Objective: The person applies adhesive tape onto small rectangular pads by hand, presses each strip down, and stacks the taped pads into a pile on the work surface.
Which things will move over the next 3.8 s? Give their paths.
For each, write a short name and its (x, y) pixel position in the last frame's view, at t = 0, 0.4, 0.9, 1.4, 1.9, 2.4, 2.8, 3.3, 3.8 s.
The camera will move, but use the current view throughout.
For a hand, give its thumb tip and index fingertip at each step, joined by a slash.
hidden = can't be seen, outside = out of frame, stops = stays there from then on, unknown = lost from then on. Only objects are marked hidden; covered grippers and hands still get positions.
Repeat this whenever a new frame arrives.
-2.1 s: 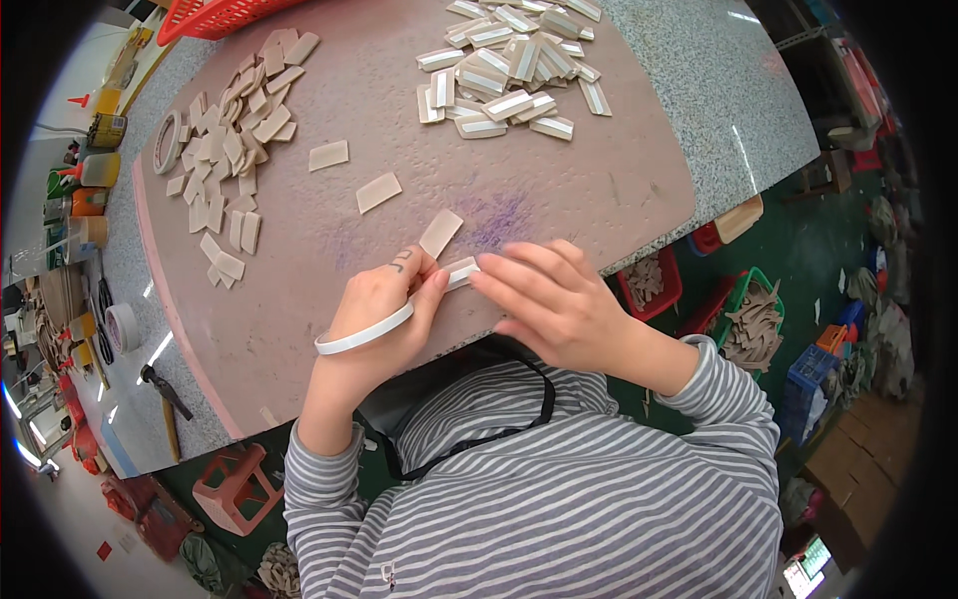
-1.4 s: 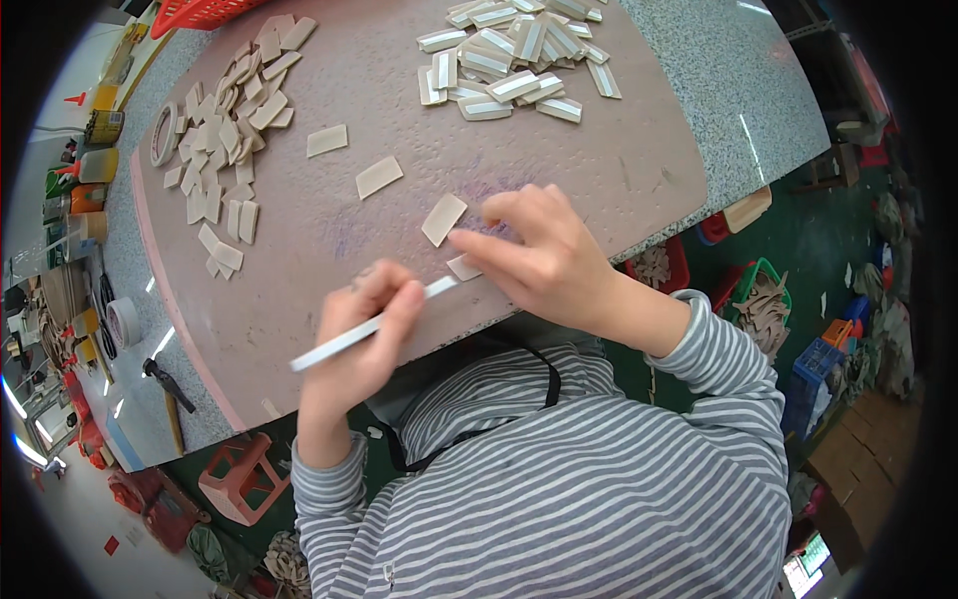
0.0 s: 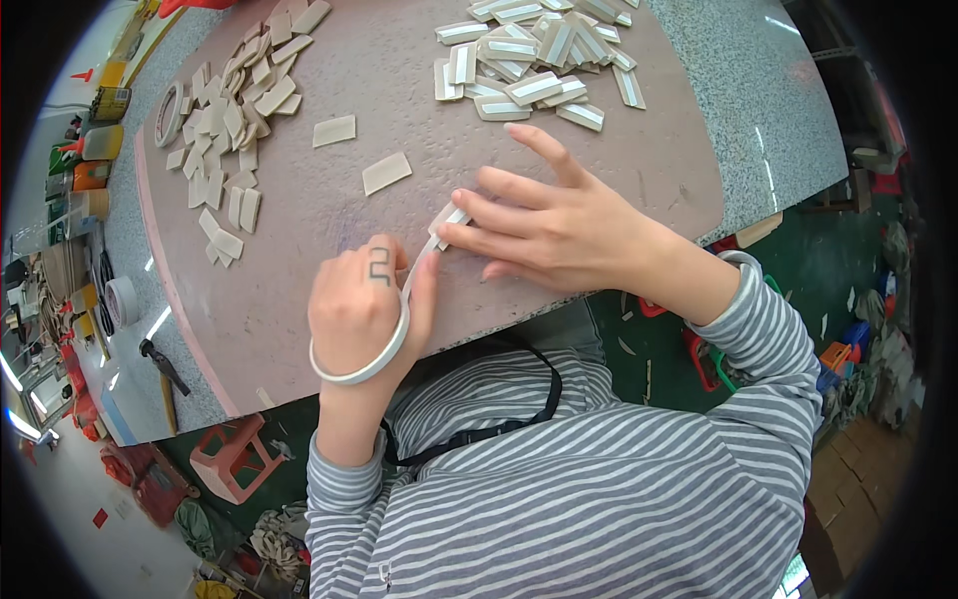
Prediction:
white tape roll: (359, 338) (293, 353) (357, 330) (285, 237) (270, 253) (275, 296) (338, 276) (282, 231) (375, 370)
beige rectangular pad: (449, 222) (448, 241) (454, 234) (467, 66) hidden hidden hidden hidden hidden
beige rectangular pad: (386, 172) (386, 172) (386, 172) (386, 172) (382, 176) (412, 211) (418, 207) (401, 211) hidden
beige rectangular pad: (334, 130) (334, 130) (334, 130) (334, 130) (334, 130) (334, 130) (334, 130) (388, 185) (448, 249)
left hand: (422, 259)/(401, 273) (333, 262)/(334, 279) (433, 249)/(404, 256) (355, 174)/(349, 191) (345, 183)/(314, 192) (337, 231)/(334, 248) (406, 215)/(384, 219) (363, 192)/(349, 173) (451, 321)/(425, 302)
right hand: (489, 254)/(450, 224) (470, 240)/(445, 225) (499, 278)/(483, 231) (476, 133)/(479, 120) (425, 208)/(407, 175) (428, 198)/(409, 183) (465, 250)/(441, 205) (441, 206)/(443, 196) (343, 75)/(289, 28)

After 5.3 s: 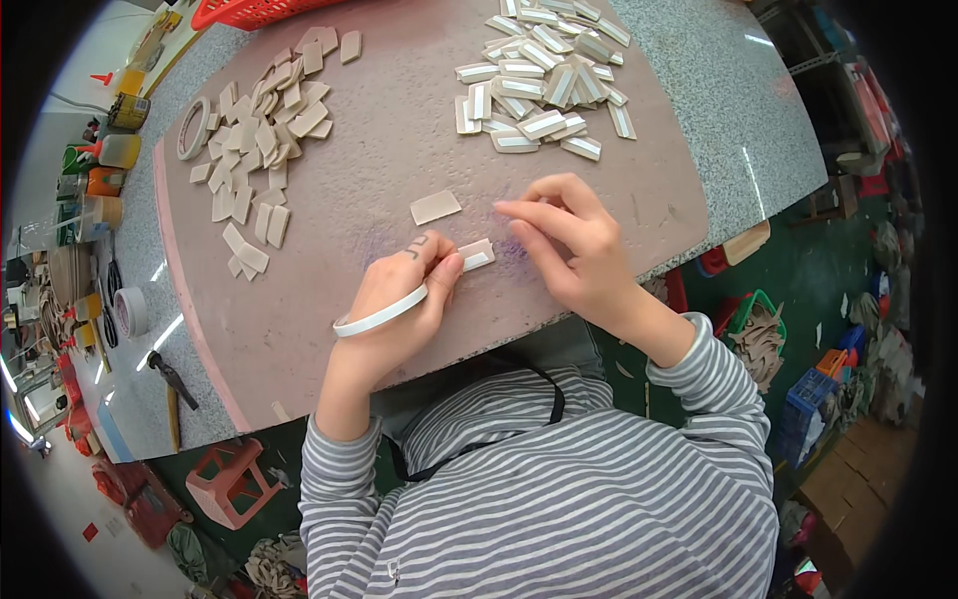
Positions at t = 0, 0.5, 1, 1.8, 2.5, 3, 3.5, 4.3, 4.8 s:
white tape roll: (382, 313) (363, 341) (346, 269) (323, 298) (358, 388) (341, 114) (356, 225) (340, 319) (404, 337)
beige rectangular pad: (434, 207) (434, 207) (437, 209) (452, 238) (452, 237) hidden hidden hidden hidden
beige rectangular pad: hidden hidden hidden hidden hidden hidden (431, 163) (491, 271) (482, 274)
left hand: (453, 261)/(444, 271) (428, 282)/(412, 282) (417, 206)/(407, 220) (399, 249)/(393, 268) (440, 316)/(428, 335) (393, 65)/(367, 45) (424, 168)/(401, 142) (413, 254)/(402, 273) (470, 280)/(446, 293)
right hand: (512, 249)/(503, 222) (490, 294)/(467, 257) (477, 218)/(468, 185) (459, 235)/(450, 221) (473, 250)/(461, 220) (485, 68)/(488, 39) (439, 161)/(425, 161) (544, 262)/(576, 259) (516, 328)/(522, 301)

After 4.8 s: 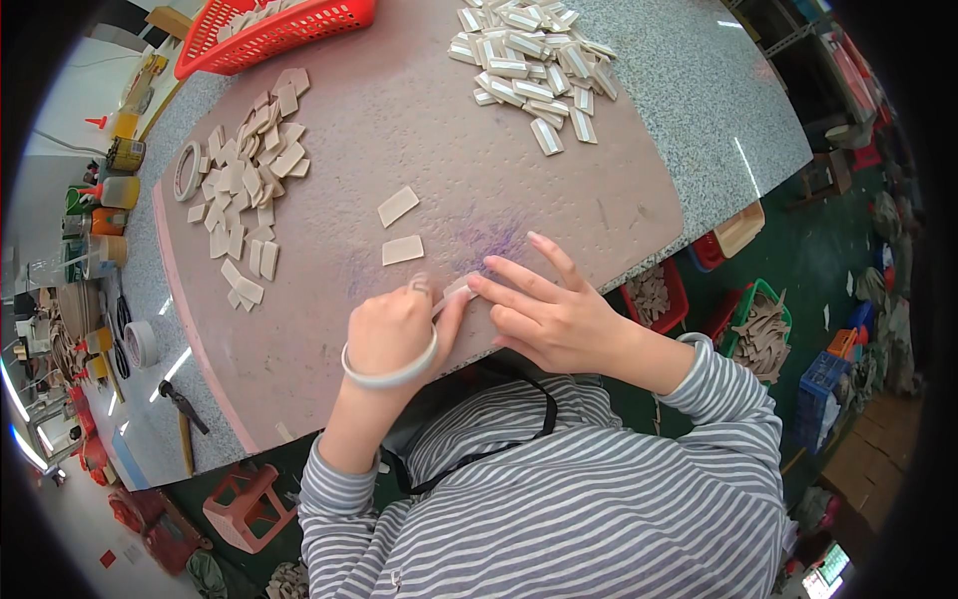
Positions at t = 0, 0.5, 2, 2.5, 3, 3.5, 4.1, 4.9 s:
white tape roll: (389, 355) (323, 395) (287, 300) (301, 337) (322, 330) (329, 258) (295, 340) (339, 325)
beige rectangular pad: (460, 291) (445, 300) (461, 80) (461, 80) (461, 80) hidden hidden hidden
beige rectangular pad: (403, 250) (403, 250) (396, 252) (429, 268) (430, 268) (461, 79) stops
beige rectangular pad: (397, 205) (397, 205) (397, 205) (397, 205) (397, 205) (401, 203) (390, 216) (418, 245)
left hand: (447, 297)/(426, 312) (382, 325)/(368, 338) (361, 256)/(334, 254) (354, 272)/(351, 288) (394, 274)/(372, 276) (382, 201)/(377, 224) (363, 254)/(346, 262) (397, 255)/(377, 262)
right hand: (497, 340)/(500, 313) (469, 309)/(449, 298) (426, 296)/(415, 256) (443, 278)/(435, 266) (473, 302)/(450, 265) (469, 102)/(467, 87) (409, 219)/(399, 200) (463, 283)/(433, 243)

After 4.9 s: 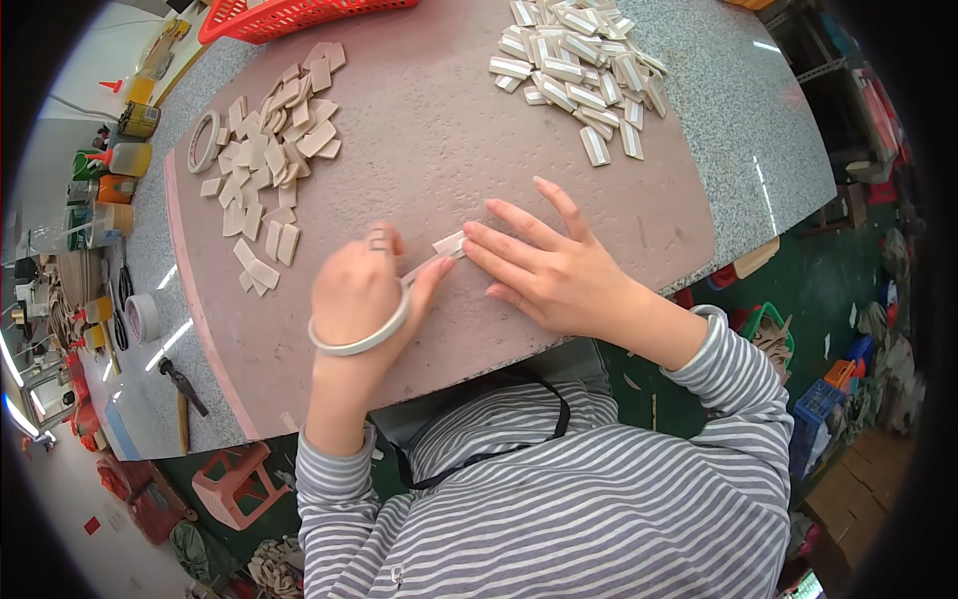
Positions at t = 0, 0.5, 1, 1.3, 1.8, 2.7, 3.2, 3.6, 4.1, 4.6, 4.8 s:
white tape roll: (359, 322) (305, 234) (414, 395) (354, 301) (406, 395) (386, 377) (401, 354) (381, 374) (418, 357) (348, 323) (346, 339)
beige rectangular pad: hidden hidden (494, 283) (487, 287) (474, 292) (481, 288) (500, 297) (491, 298) (515, 83) (542, 95) (542, 95)
beige rectangular pad: hidden hidden hidden (483, 263) (489, 267) (495, 240) (495, 240) (495, 240) (498, 249) (491, 274) (505, 294)
beige rectangular pad: hidden hidden hidden (452, 244) (508, 228) stops
left hand: (427, 253)/(404, 258) (367, 184)/(350, 155) (488, 352)/(477, 330) (412, 237)/(388, 231) (488, 350)/(485, 332) (451, 317)/(430, 316) (481, 309)/(470, 318) (462, 315)/(439, 315) (483, 319)/(485, 303) (425, 244)/(416, 254) (427, 282)/(420, 298)
right hand: (493, 288)/(466, 244) (501, 110)/(506, 107) (356, 171)/(366, 157) (465, 243)/(467, 235) (513, 297)/(490, 285) (503, 329)/(492, 293) (524, 291)/(516, 265) (519, 342)/(507, 299) (549, 119)/(535, 85) (512, 306)/(500, 267) (540, 307)/(525, 288)

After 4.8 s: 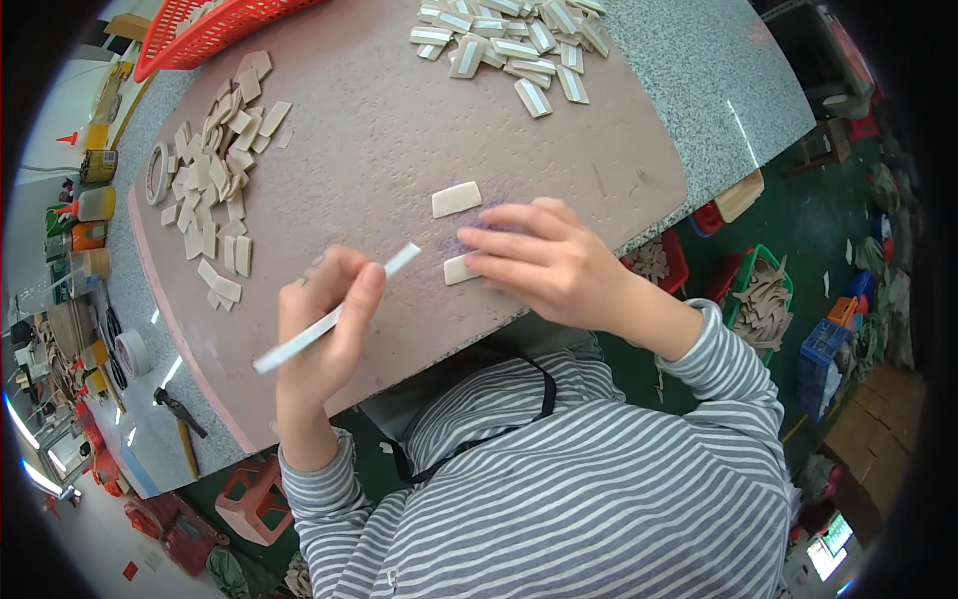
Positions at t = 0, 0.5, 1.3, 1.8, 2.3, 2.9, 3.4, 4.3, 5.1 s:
white tape roll: (301, 340) (348, 352) (384, 321) (329, 379) (338, 275) (332, 284) (330, 295) (386, 377) (335, 333)
beige rectangular pad: (461, 270) (460, 268) (476, 247) (459, 247) (489, 86) stops
beige rectangular pad: hidden hidden hidden hidden hidden hidden hidden (266, 142) (358, 205)
beige rectangular pad: hidden hidden hidden hidden hidden hidden hidden (284, 157) (384, 212)
left hand: (371, 270)/(370, 287) (419, 283)/(391, 285) (460, 253)/(444, 259) (430, 294)/(409, 311) (416, 208)/(392, 211) (399, 227)/(393, 246) (411, 238)/(383, 238) (459, 341)/(437, 320) (409, 263)/(384, 266)
right hand: (499, 278)/(479, 260) (495, 320)/(482, 268) (526, 271)/(511, 242) (491, 259)/(478, 246) (488, 237)/(479, 203) (464, 203)/(449, 180) (474, 254)/(459, 214) (326, 192)/(295, 154) (485, 299)/(468, 248)

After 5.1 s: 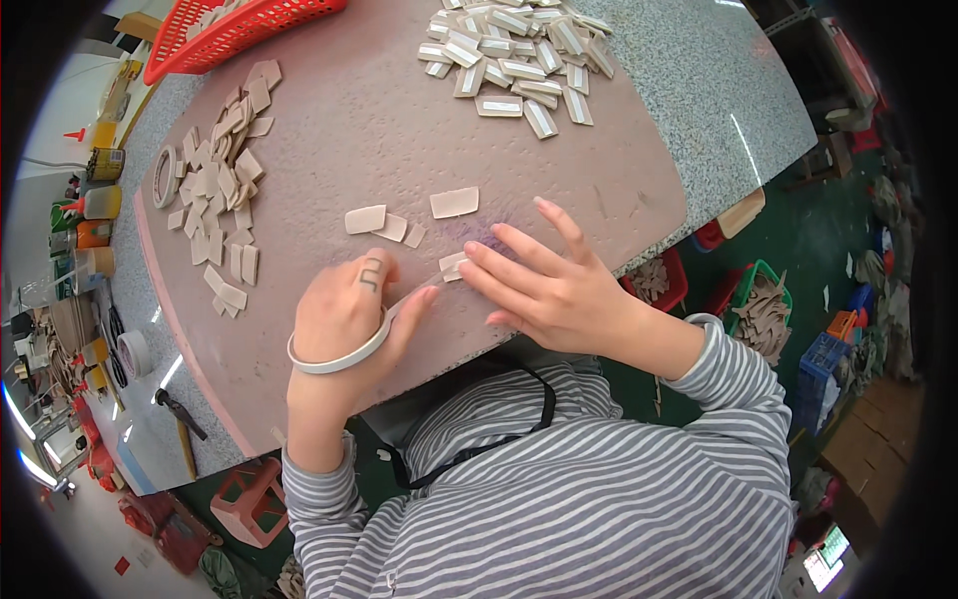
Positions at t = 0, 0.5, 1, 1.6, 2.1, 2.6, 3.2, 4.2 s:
white tape roll: (340, 344) (348, 346) (350, 352) (432, 408) (369, 358) (371, 379) (393, 343) (376, 296)
beige rectangular pad: (455, 267) (469, 280) (471, 277) hidden hidden hidden hidden hidden
beige rectangular pad: (454, 202) (454, 202) (454, 202) (491, 294) (483, 296) (479, 296) (491, 278) (500, 103)
beige rectangular pad: (365, 219) (365, 219) (365, 219) (365, 219) (456, 236) stops
beige rectangular pad: (391, 226) (391, 226) (391, 226) (391, 226) (425, 199) stops
left hand: (414, 277)/(390, 280) (420, 287)/(414, 297) (433, 292)/(405, 287) (492, 361)/(483, 344) (435, 306)/(431, 320) (452, 318)/(424, 320) (469, 282)/(457, 292) (450, 238)/(435, 242)
right hand: (488, 315)/(472, 264) (479, 264)/(465, 251) (501, 316)/(484, 273) (416, 198)/(413, 179) (482, 253)/(473, 232) (504, 343)/(488, 298) (531, 268)/(522, 237) (487, 279)/(483, 249)

